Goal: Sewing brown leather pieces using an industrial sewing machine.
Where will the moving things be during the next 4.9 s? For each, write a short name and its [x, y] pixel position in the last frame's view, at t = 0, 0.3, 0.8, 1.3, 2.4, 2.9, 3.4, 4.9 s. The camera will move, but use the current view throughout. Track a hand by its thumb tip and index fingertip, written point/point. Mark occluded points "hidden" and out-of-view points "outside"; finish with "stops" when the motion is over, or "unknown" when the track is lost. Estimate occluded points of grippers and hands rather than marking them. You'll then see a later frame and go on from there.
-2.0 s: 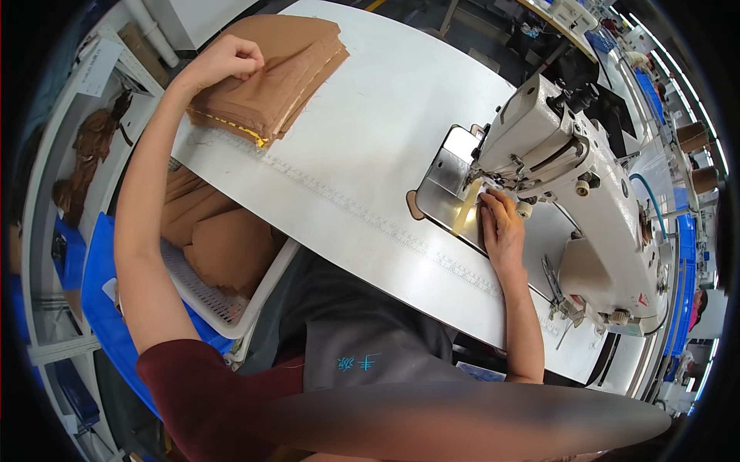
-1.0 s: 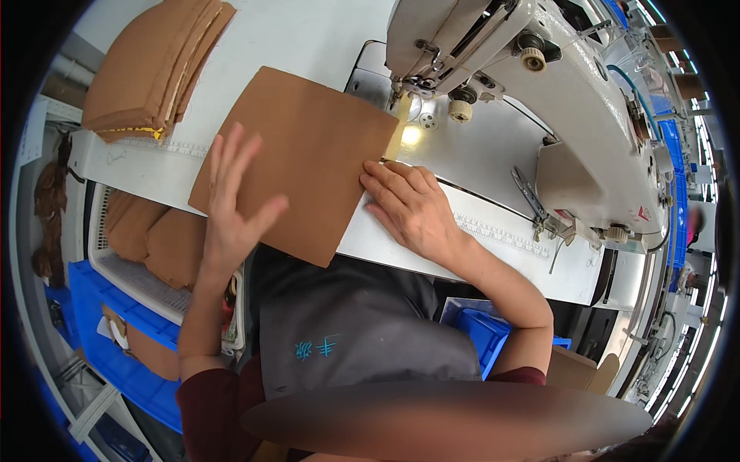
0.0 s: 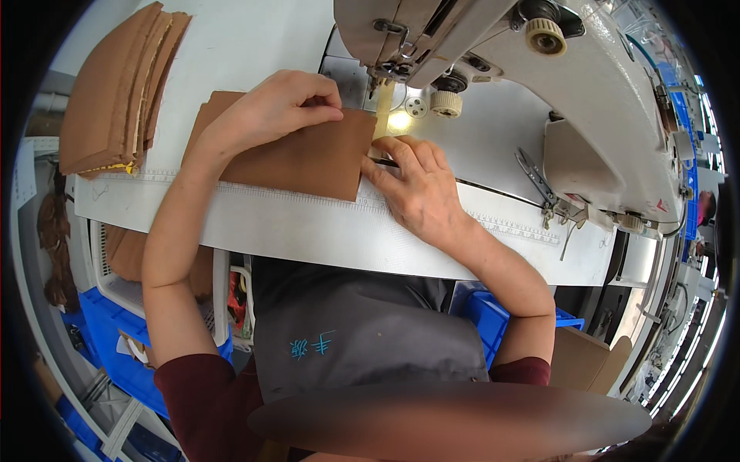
brown leather piece: [291, 150] [290, 153] [292, 152] [292, 153] [293, 152] [291, 152] [266, 139] [274, 98]
left hand: [336, 118]/[326, 110] [344, 123]/[333, 116] [349, 115]/[328, 108] [349, 116]/[327, 109] [347, 116]/[327, 111] [349, 116]/[329, 109] [341, 147]/[353, 126] [356, 103]/[365, 80]
right hand: [385, 184]/[364, 159] [385, 182]/[364, 158] [388, 187]/[366, 160] [392, 180]/[372, 150] [392, 177]/[369, 147] [393, 175]/[368, 146] [392, 170]/[371, 141] [396, 156]/[370, 140]

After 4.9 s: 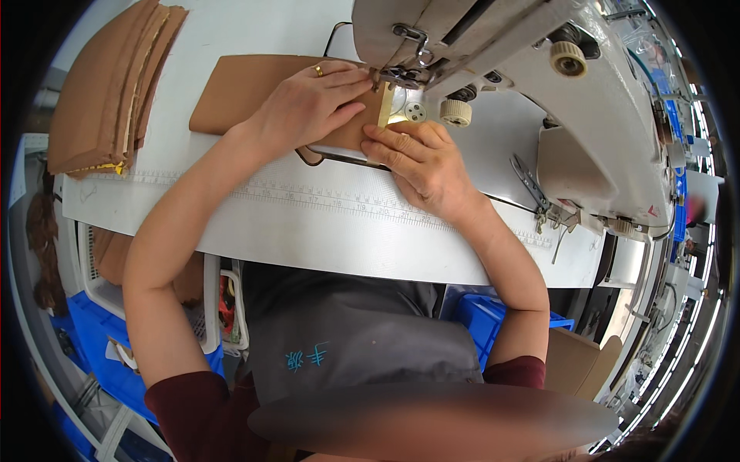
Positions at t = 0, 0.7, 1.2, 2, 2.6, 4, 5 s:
brown leather piece: [272, 98] [283, 44] [290, 128] [283, 146] [285, 151] [265, 139] [273, 117]
left hand: [354, 106]/[364, 83] [353, 41]/[354, 34] [274, 117]/[270, 104] [247, 132]/[242, 96] [329, 108]/[324, 101] [340, 138]/[352, 117] [353, 111]/[364, 93]
right hand: [393, 160]/[368, 144] [404, 113]/[387, 89] [396, 122]/[393, 100] [417, 224]/[410, 199] [355, 240]/[337, 211] [403, 135]/[387, 107] [396, 126]/[383, 102]

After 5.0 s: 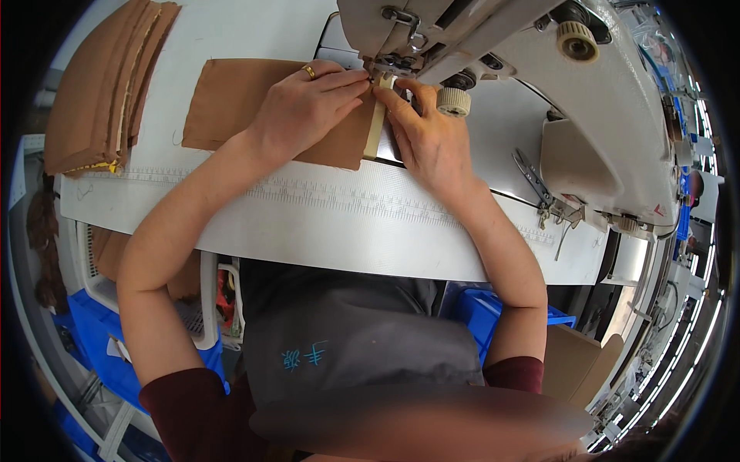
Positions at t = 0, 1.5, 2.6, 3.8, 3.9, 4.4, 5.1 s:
brown leather piece: [268, 110] [282, 42] [229, 83] [141, 272] [154, 257] [164, 267] [164, 267]
metal scissors: [532, 179] [532, 179] [532, 179] [504, 157] [525, 169] [538, 206] [539, 200]
left hand: [351, 103]/[362, 85] [363, 47]/[369, 32] [193, 52]/[201, 49] [110, 261]/[115, 255] [142, 230]/[145, 229] [137, 235]/[144, 217] unknown
right hand: [395, 118]/[381, 94] [394, 122]/[379, 96] [409, 124]/[405, 104] [487, 159]/[494, 129] [511, 172]/[520, 146] [477, 186]/[477, 163] [396, 126]/[392, 115]

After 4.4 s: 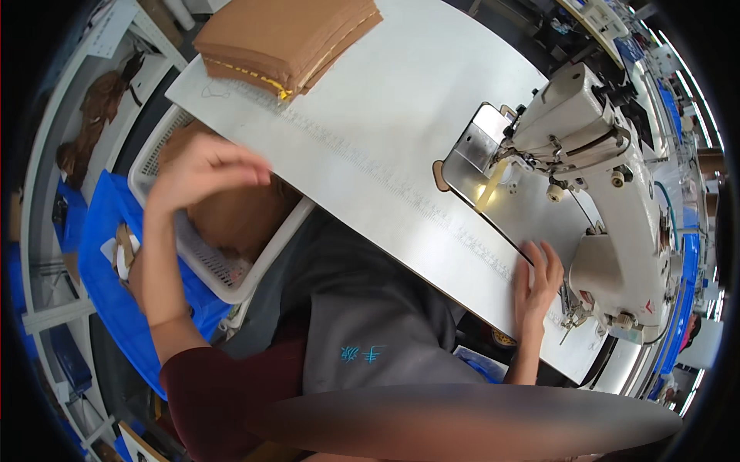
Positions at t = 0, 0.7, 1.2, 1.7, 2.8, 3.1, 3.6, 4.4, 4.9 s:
brown leather piece: [277, 29] [273, 25] [412, 190] [396, 182] [419, 165] [419, 165] [417, 165] [418, 165] [414, 141]
left hand: [254, 166]/[262, 157] outside [408, 240]/[408, 229] [379, 261]/[391, 253] [459, 156]/[446, 146] [461, 159]/[446, 148] [460, 159]/[444, 147] [460, 157]/[447, 146] [459, 175]/[474, 163]
right hand: [525, 261]/[531, 243] [491, 196]/[491, 187] [456, 246]/[462, 226] [455, 224]/[458, 202] [461, 234]/[460, 212] [467, 232]/[467, 211] [477, 216]/[479, 194] [476, 216]/[477, 189] [483, 206]/[479, 180]

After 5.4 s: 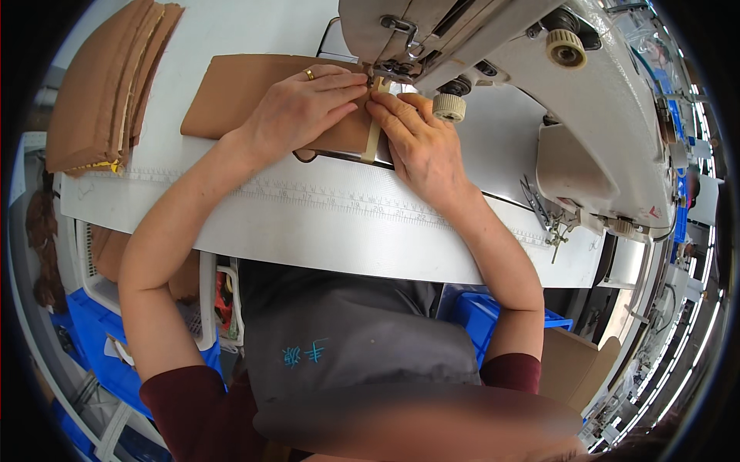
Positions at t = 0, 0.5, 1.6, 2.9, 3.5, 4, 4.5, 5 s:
brown leather piece: [268, 102] [269, 94] [286, 44] [272, 158] [269, 135] [269, 120] [269, 112] [277, 66]
left hand: [346, 106]/[358, 89] [350, 102]/[360, 82] [308, 45]/[320, 28] [318, 139]/[322, 119] [343, 132]/[357, 109] [349, 111]/[363, 89] [351, 108]/[362, 88] [357, 63]/[355, 58]
right hand: [395, 132]/[375, 105] [383, 165]/[365, 145] [392, 119]/[386, 100] [395, 219]/[384, 198] [394, 156]/[375, 126] [398, 135]/[377, 103] [382, 178]/[360, 154] [398, 127]/[373, 107]

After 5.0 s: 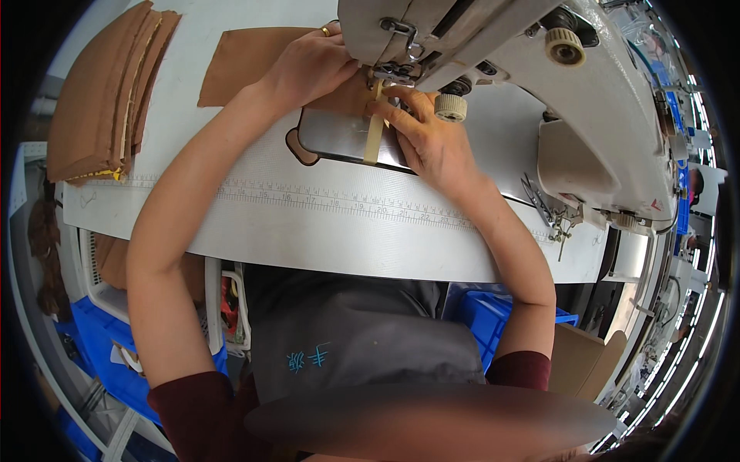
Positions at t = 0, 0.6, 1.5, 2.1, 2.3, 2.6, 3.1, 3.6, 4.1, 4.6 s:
brown leather piece: [277, 69] [280, 64] [276, 73] [255, 21] [106, 270] [157, 261] [163, 276] stops
brown leather piece: [92, 92] [92, 92] [92, 92] [92, 92] [92, 92] [92, 92] [92, 92] [99, 86] [277, 163] [263, 179]
left hand: [357, 64]/[355, 59] [355, 59]/[356, 53] [310, 47]/[303, 31] [218, 1]/outside [50, 243]/[54, 221] [153, 232]/[147, 229] [80, 155]/[86, 143] [74, 90]/[80, 91] [282, 218]/[280, 213] [258, 261]/[259, 249]
right hand: [400, 127]/[374, 108] [400, 120]/[376, 96] [377, 114]/[374, 107] [404, 119]/[395, 105] [409, 114]/[395, 100] [404, 108]/[390, 94] [412, 114]/[402, 102] [445, 136]/[438, 120] [424, 158]/[413, 141] [358, 189]/[340, 168]

